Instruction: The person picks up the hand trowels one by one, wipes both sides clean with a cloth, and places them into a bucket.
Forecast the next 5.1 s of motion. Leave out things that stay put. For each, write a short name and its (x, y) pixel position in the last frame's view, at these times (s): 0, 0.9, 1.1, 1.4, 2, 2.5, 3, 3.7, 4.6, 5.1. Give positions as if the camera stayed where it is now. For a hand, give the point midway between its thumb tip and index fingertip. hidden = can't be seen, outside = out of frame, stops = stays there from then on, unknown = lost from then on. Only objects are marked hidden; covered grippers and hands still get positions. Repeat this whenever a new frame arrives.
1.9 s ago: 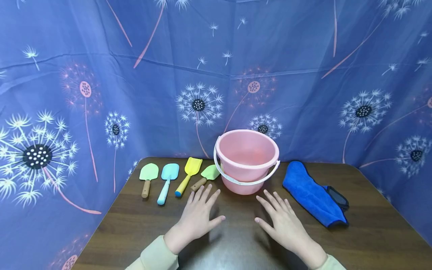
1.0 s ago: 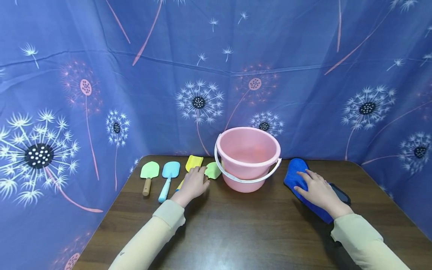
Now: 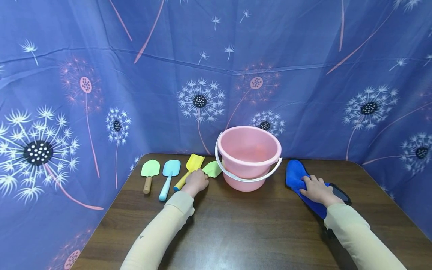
light green pointed trowel with wooden handle: (209, 172) (208, 172) (207, 172) (205, 170) (202, 171) (201, 178) (206, 183) (221, 186) (236, 188) (238, 190)
blue cloth with black trim: (311, 190) (312, 193) (313, 193) (315, 193) (321, 195) (327, 195) (329, 184) (315, 171) (288, 181) (270, 191)
left hand: (208, 178) (206, 179) (205, 179) (204, 178) (199, 183) (196, 189) (198, 197) (211, 197) (223, 198) (236, 196)
right hand: (307, 187) (313, 184) (315, 181) (320, 180) (323, 179) (332, 175) (330, 163) (323, 156) (294, 176) (272, 187)

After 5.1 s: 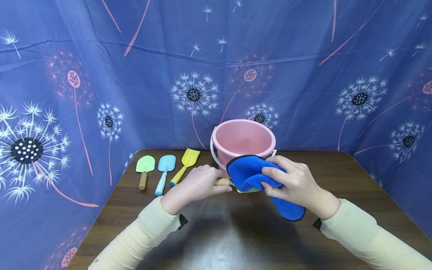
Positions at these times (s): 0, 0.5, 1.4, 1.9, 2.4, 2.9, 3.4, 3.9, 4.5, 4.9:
light green pointed trowel with wooden handle: (234, 183) (230, 185) (233, 189) (235, 188) (230, 186) (224, 185) (220, 181) (225, 182) (234, 183) (236, 182)
blue cloth with black trim: (265, 181) (261, 188) (266, 192) (274, 192) (280, 192) (287, 193) (289, 189) (289, 184) (278, 187) (272, 187)
left hand: (232, 189) (234, 193) (231, 196) (225, 197) (217, 195) (210, 194) (204, 190) (210, 190) (221, 191) (226, 191)
right hand: (267, 179) (255, 183) (259, 188) (267, 187) (273, 188) (279, 188) (286, 183) (281, 177) (261, 175) (254, 183)

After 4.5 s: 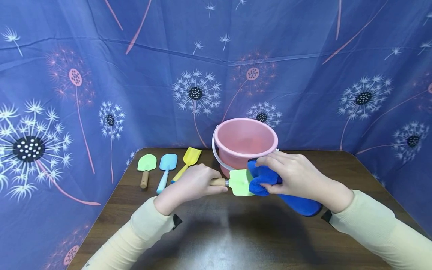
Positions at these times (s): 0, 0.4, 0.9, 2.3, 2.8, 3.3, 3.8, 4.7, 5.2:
blue cloth with black trim: (281, 187) (275, 187) (273, 185) (294, 183) (298, 178) (287, 176) (273, 179) (270, 186) (278, 185)
left hand: (224, 191) (228, 190) (231, 192) (220, 190) (218, 191) (223, 194) (231, 195) (233, 197) (229, 198)
right hand: (264, 175) (257, 183) (256, 193) (282, 186) (288, 179) (275, 179) (254, 193) (250, 198) (259, 197)

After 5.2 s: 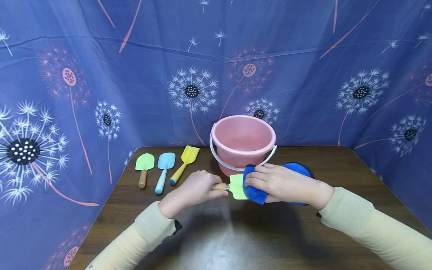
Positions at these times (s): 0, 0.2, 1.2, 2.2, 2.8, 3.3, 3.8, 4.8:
light green pointed trowel with wooden handle: (237, 187) (236, 187) (222, 179) (227, 165) (242, 161) (252, 165) (252, 168) (241, 175)
blue cloth with black trim: (275, 182) (278, 183) (286, 180) (276, 179) (262, 189) (259, 191) (259, 191) (271, 191)
left hand: (226, 196) (224, 197) (211, 188) (215, 175) (229, 170) (239, 175) (239, 178) (230, 182)
right hand: (256, 194) (259, 194) (274, 181) (290, 158) (275, 164) (275, 164) (273, 168) (283, 166)

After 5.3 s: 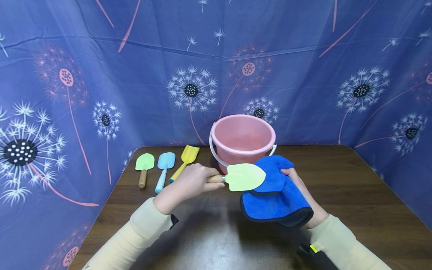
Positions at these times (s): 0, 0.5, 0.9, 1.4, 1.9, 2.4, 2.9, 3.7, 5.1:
light green pointed trowel with wooden handle: (236, 178) (229, 179) (224, 179) (228, 170) (243, 168) (253, 171) (254, 175) (244, 178) (225, 177)
blue cloth with black trim: (275, 192) (286, 192) (292, 194) (280, 196) (266, 197) (260, 198) (263, 198) (268, 198) (281, 194)
left hand: (221, 187) (214, 188) (209, 187) (212, 179) (227, 177) (240, 180) (241, 183) (232, 186) (211, 187)
right hand: (290, 170) (304, 170) (310, 173) (298, 175) (278, 173) (272, 175) (271, 185) (276, 172) (298, 173)

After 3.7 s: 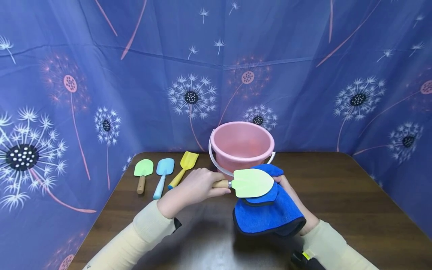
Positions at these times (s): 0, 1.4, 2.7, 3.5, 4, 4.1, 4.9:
light green pointed trowel with wooden handle: (243, 184) (224, 183) (247, 174) (248, 181) (241, 181) (239, 182) (227, 186)
blue cloth with black trim: (267, 204) (280, 201) (251, 206) (253, 206) (260, 205) (262, 205) (274, 204)
left hand: (231, 191) (210, 193) (232, 184) (234, 189) (227, 189) (225, 190) (213, 196)
right hand: (274, 178) (297, 179) (261, 183) (260, 193) (265, 184) (270, 179) (287, 181)

